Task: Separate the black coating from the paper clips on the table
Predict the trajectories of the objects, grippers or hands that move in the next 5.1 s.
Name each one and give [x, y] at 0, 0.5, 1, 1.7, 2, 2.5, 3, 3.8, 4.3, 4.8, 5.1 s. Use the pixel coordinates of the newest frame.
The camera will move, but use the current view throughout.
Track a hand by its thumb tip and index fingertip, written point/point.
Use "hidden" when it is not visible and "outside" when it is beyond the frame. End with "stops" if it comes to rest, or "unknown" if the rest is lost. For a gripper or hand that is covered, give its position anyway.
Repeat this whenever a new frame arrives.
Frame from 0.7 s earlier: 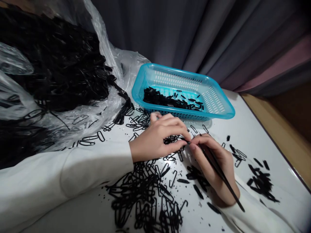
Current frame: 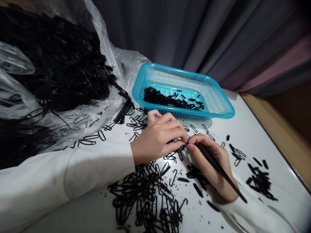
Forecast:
black tweezers: [220, 169] [216, 169] [219, 168] [226, 167] [225, 168] [225, 168] [228, 165] [272, 147] [273, 146] [271, 148] [272, 149]
handful of black coated clips: hidden hidden hidden hidden hidden hidden hidden [206, 188] [200, 179] [192, 169] [187, 161]
left hand: [186, 140]/[184, 142] [184, 141]/[182, 143] [184, 141]/[184, 142] [188, 147]/[182, 143] [186, 142]/[182, 143] [188, 139]/[185, 139] [179, 87]/[172, 89] [203, 192]/[208, 191] [216, 204]/[222, 205] [216, 200]/[217, 204] [196, 152]/[200, 163]
right hand: [190, 145]/[189, 147] [188, 147]/[188, 147] [192, 143]/[191, 146] [197, 142]/[195, 143] [196, 142]/[193, 143] [197, 143]/[193, 145] [209, 140]/[200, 137] [249, 122]/[231, 122] [249, 121]/[232, 122] [246, 123]/[231, 123] [241, 131]/[230, 135]

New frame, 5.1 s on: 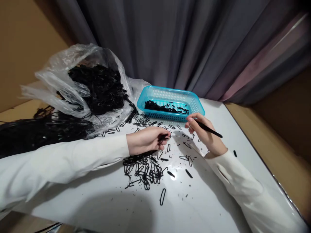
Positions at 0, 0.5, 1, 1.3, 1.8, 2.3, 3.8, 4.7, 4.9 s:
black tweezers: [206, 127] [190, 173] [175, 190] [174, 192] [170, 171] [171, 146] [181, 143] stops
handful of black coated clips: [163, 137] [143, 137] [144, 146] [155, 148] [158, 138] [162, 123] hidden hidden hidden
left hand: [170, 133]/[169, 137] [154, 127]/[150, 129] [151, 147]/[149, 153] [157, 158]/[153, 158] [157, 147]/[154, 149] [164, 127]/[165, 127] [162, 123]/[164, 123] stops
right hand: [189, 119]/[188, 123] [196, 169]/[194, 175] [182, 176]/[173, 177] [181, 176]/[172, 176] [170, 159]/[166, 162] [172, 139]/[167, 140] [171, 134]/[172, 131] [171, 134]/[171, 132] [172, 132]/[171, 129]

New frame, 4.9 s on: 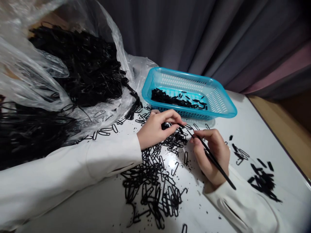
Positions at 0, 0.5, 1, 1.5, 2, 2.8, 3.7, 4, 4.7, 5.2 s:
black tweezers: [212, 159] [219, 146] [230, 148] [208, 158] [208, 158] [202, 161] [202, 164] [200, 164] [209, 168] [207, 165]
left hand: [179, 126]/[181, 124] [179, 127]/[183, 127] [179, 133]/[180, 134] [181, 128]/[177, 127] [181, 128]/[178, 128] [179, 128]/[177, 129] [182, 131]/[179, 131] [182, 132]/[179, 132] [178, 126]/[176, 125] [179, 128]/[178, 127]
right hand: [196, 139]/[194, 134] [212, 137]/[211, 144] [214, 137]/[211, 134] [191, 142]/[192, 136] [191, 142]/[193, 135] [190, 146]/[190, 140] [189, 147]/[189, 141] [189, 146]/[188, 140] [190, 146]/[188, 143] [189, 148]/[185, 144]

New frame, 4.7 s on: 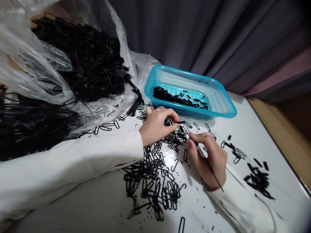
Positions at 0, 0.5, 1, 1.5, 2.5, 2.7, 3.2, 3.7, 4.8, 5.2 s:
black tweezers: [208, 164] [206, 162] [206, 157] [212, 151] [203, 139] [220, 144] [214, 152] [213, 151] [219, 138] [230, 144]
right hand: [190, 144]/[189, 140] [189, 145]/[186, 141] [189, 144]/[188, 140] [193, 137]/[190, 136] [197, 131]/[189, 132] [205, 132]/[199, 131] [196, 139]/[193, 135] [195, 138]/[193, 136] [203, 128]/[199, 136] [212, 129]/[206, 127]

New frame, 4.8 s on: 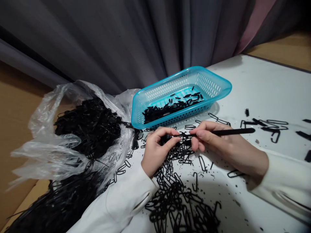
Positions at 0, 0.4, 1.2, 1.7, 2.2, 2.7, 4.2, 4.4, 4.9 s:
black tweezers: [219, 133] [234, 135] [217, 164] [215, 163] [220, 156] [215, 160] [226, 159] [226, 159] [223, 157]
black coated clip: [182, 136] [181, 137] [189, 148] [191, 149] [189, 142] [189, 145] [176, 132] stops
left hand: [179, 137]/[178, 137] [182, 138]/[180, 138] [192, 148]/[187, 148] [194, 150]/[188, 150] [191, 145]/[185, 144] [191, 147]/[186, 146] [176, 133]/[175, 130] [177, 134]/[176, 131] [178, 135]/[178, 133]
right hand: [195, 131]/[197, 140] [203, 128]/[198, 128] [194, 147]/[191, 150] [193, 147]/[192, 150] [196, 141]/[194, 143] [193, 146]/[193, 147] [199, 147]/[190, 144] stops

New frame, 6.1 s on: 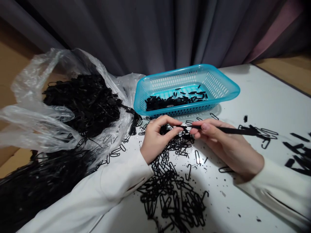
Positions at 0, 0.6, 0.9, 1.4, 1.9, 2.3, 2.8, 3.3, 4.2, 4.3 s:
black tweezers: [223, 130] [224, 134] [223, 135] [226, 146] [225, 151] [217, 163] [219, 150] [221, 161] [227, 152] [227, 148]
left hand: [182, 128]/[181, 125] [181, 127]/[178, 126] [181, 128]/[178, 127] [182, 129]/[179, 129] [183, 130]/[180, 129] [182, 129]/[179, 129] [185, 131]/[181, 133] [183, 129]/[179, 128] [184, 130]/[180, 131] [184, 130]/[180, 131]
right hand: [202, 125]/[194, 126] [199, 129]/[196, 126] [198, 131]/[195, 127] [199, 138]/[193, 134] [199, 140]/[192, 139] [201, 147]/[189, 139] [202, 137]/[193, 130] [198, 145]/[190, 140] [198, 140]/[192, 138] [198, 136]/[193, 136]

